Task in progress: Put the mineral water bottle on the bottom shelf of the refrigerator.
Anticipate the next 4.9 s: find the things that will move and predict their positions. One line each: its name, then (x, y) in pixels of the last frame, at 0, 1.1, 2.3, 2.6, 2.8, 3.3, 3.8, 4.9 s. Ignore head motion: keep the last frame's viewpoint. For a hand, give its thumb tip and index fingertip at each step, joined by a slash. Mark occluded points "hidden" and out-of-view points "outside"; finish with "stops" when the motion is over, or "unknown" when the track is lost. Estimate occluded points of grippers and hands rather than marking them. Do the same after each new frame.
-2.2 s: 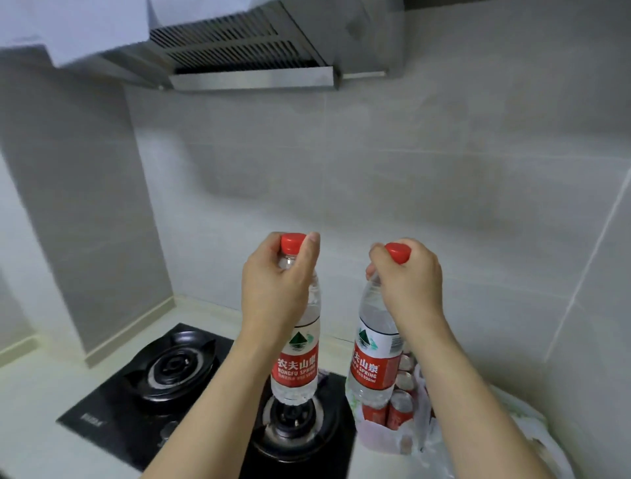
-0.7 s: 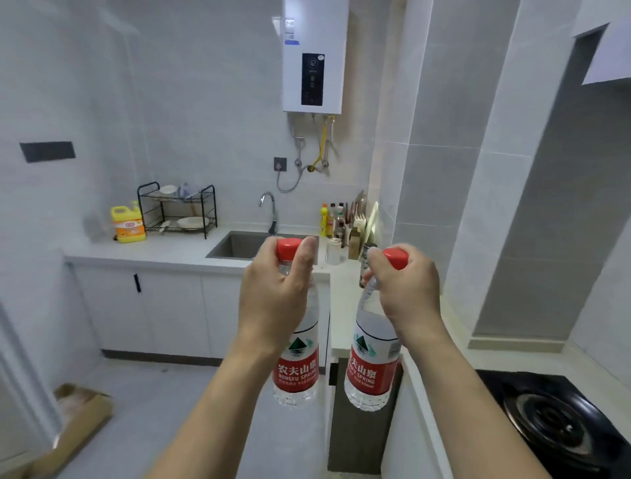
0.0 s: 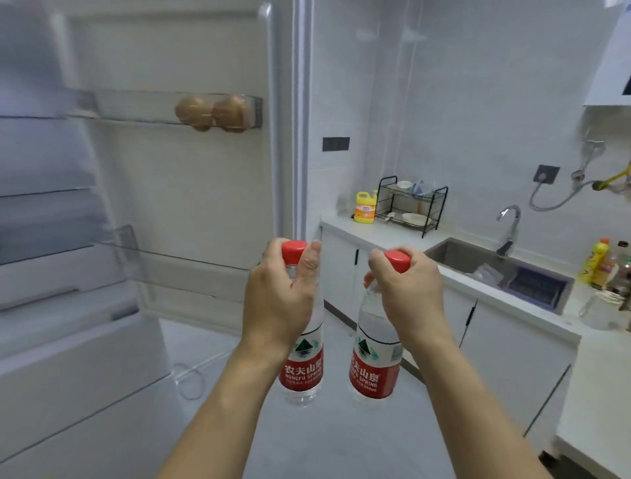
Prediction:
red-capped water bottle: (304, 331) outside outside outside outside outside outside outside
red-capped water bottle: (380, 332) (82, 329) (34, 238) (30, 224) (27, 220) (22, 223) (29, 221) (30, 230)
left hand: (316, 242)/(308, 257) outside outside outside outside outside outside (0, 240)/outside
right hand: (372, 252)/(373, 262) (21, 249)/(27, 261) (13, 183)/(16, 193) (25, 173)/(25, 183) (27, 176)/(25, 185) (17, 188)/(17, 192) (18, 211)/(27, 202) (26, 225)/(29, 218)

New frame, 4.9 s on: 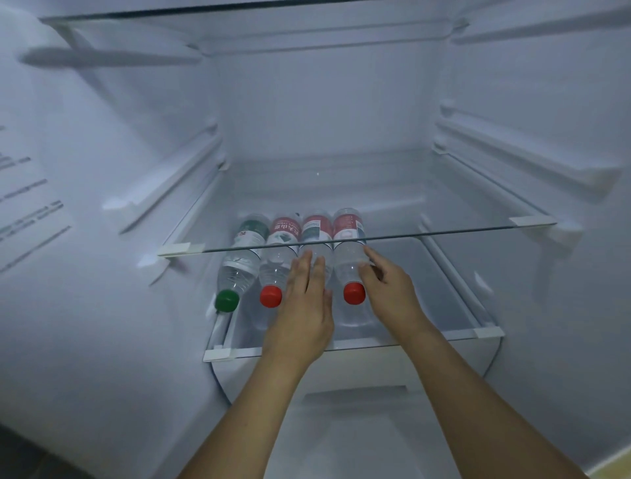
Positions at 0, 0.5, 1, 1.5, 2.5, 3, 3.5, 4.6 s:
left hand: (328, 286)/(320, 253) (327, 287)/(320, 255) (316, 307)/(297, 269) (216, 437)/(190, 364) unknown
right hand: (362, 261)/(362, 242) (362, 263)/(362, 241) (353, 316)/(353, 295) (316, 439)/(322, 359) unknown

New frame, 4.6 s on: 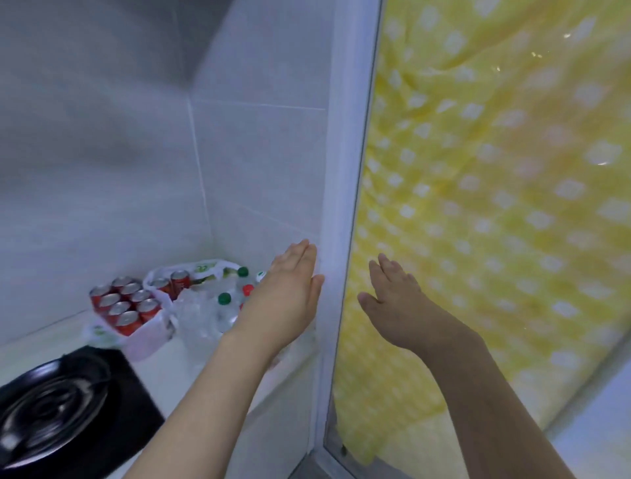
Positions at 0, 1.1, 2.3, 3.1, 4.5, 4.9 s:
green-capped water bottle: (228, 321) (228, 321) (218, 288) (105, 264) outside hidden
red-capped water bottle with landscape label: (246, 301) (246, 301) (240, 273) (172, 236) outside hidden
left hand: (319, 269)/(310, 236) (228, 285)/(219, 275) (220, 261)/(212, 265) (75, 185)/(78, 208) unknown
right hand: (361, 286)/(371, 255) (244, 280)/(244, 279) (230, 262)/(237, 258) (151, 180)/(158, 187) outside unknown

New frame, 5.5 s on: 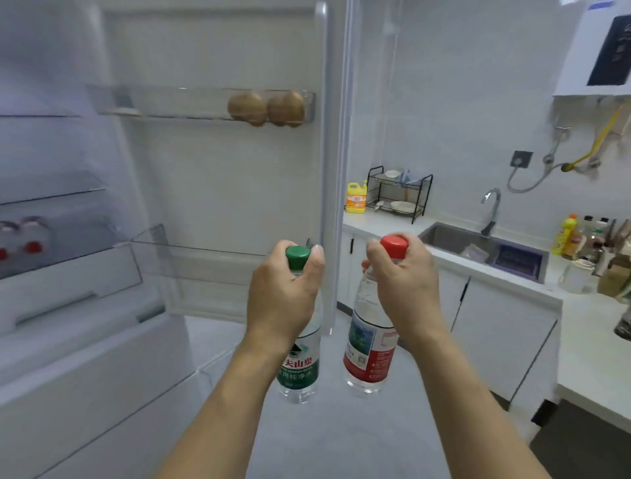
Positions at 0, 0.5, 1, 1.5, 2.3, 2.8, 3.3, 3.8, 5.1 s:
green-capped water bottle: (301, 331) (86, 369) (47, 337) (34, 287) (26, 216) (42, 216) (61, 221) stops
red-capped water bottle with landscape label: (375, 319) (175, 324) (121, 292) (93, 247) (58, 204) (76, 210) (83, 210) (81, 213) (85, 217)
left hand: (320, 243)/(310, 265) (90, 270)/(89, 296) (41, 255)/(40, 278) (12, 224)/(6, 238) (24, 200)/(12, 197) (69, 223)/(62, 214) (79, 245)/(76, 223) (78, 245)/(70, 223) (34, 240)/(30, 235)
right hand: (369, 239)/(373, 248) (160, 249)/(166, 260) (99, 233)/(104, 239) (76, 198)/(84, 204) (73, 182)/(77, 181) (84, 209)/(95, 204) (93, 214)/(104, 213) (99, 220)/(101, 219) (68, 235)/(85, 218)

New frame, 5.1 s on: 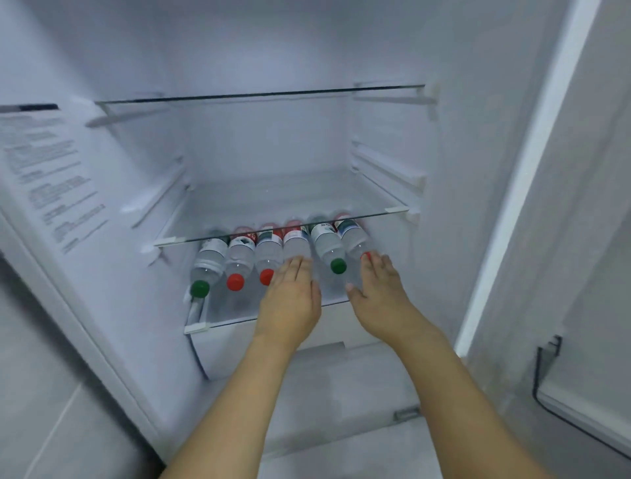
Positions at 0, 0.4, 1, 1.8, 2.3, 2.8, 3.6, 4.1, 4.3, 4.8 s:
left hand: (312, 281)/(305, 265) (285, 315)/(270, 282) (185, 377)/(165, 331) outside unknown
right hand: (350, 281)/(367, 252) (341, 331)/(351, 287) (274, 371)/(276, 312) outside unknown

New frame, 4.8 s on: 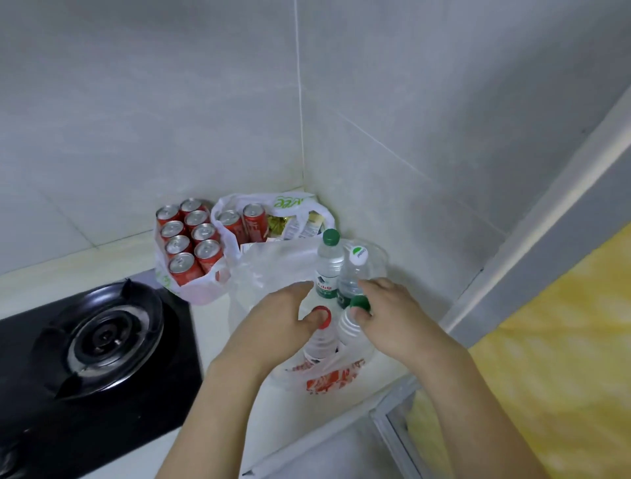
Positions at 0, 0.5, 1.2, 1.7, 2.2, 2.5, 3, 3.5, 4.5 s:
red-capped water bottle: (320, 341) (318, 332) (300, 319) (72, 409) hidden hidden hidden hidden hidden
green-capped water bottle: (352, 329) (353, 325) (346, 301) (269, 328) outside outside hidden hidden hidden
left hand: (326, 305)/(319, 274) (330, 327)/(329, 312) (313, 283)/(307, 278) outside/(28, 211) unknown
right hand: (354, 303)/(354, 283) (345, 312)/(353, 293) (339, 265)/(358, 264) (226, 133)/(263, 182) outside unknown

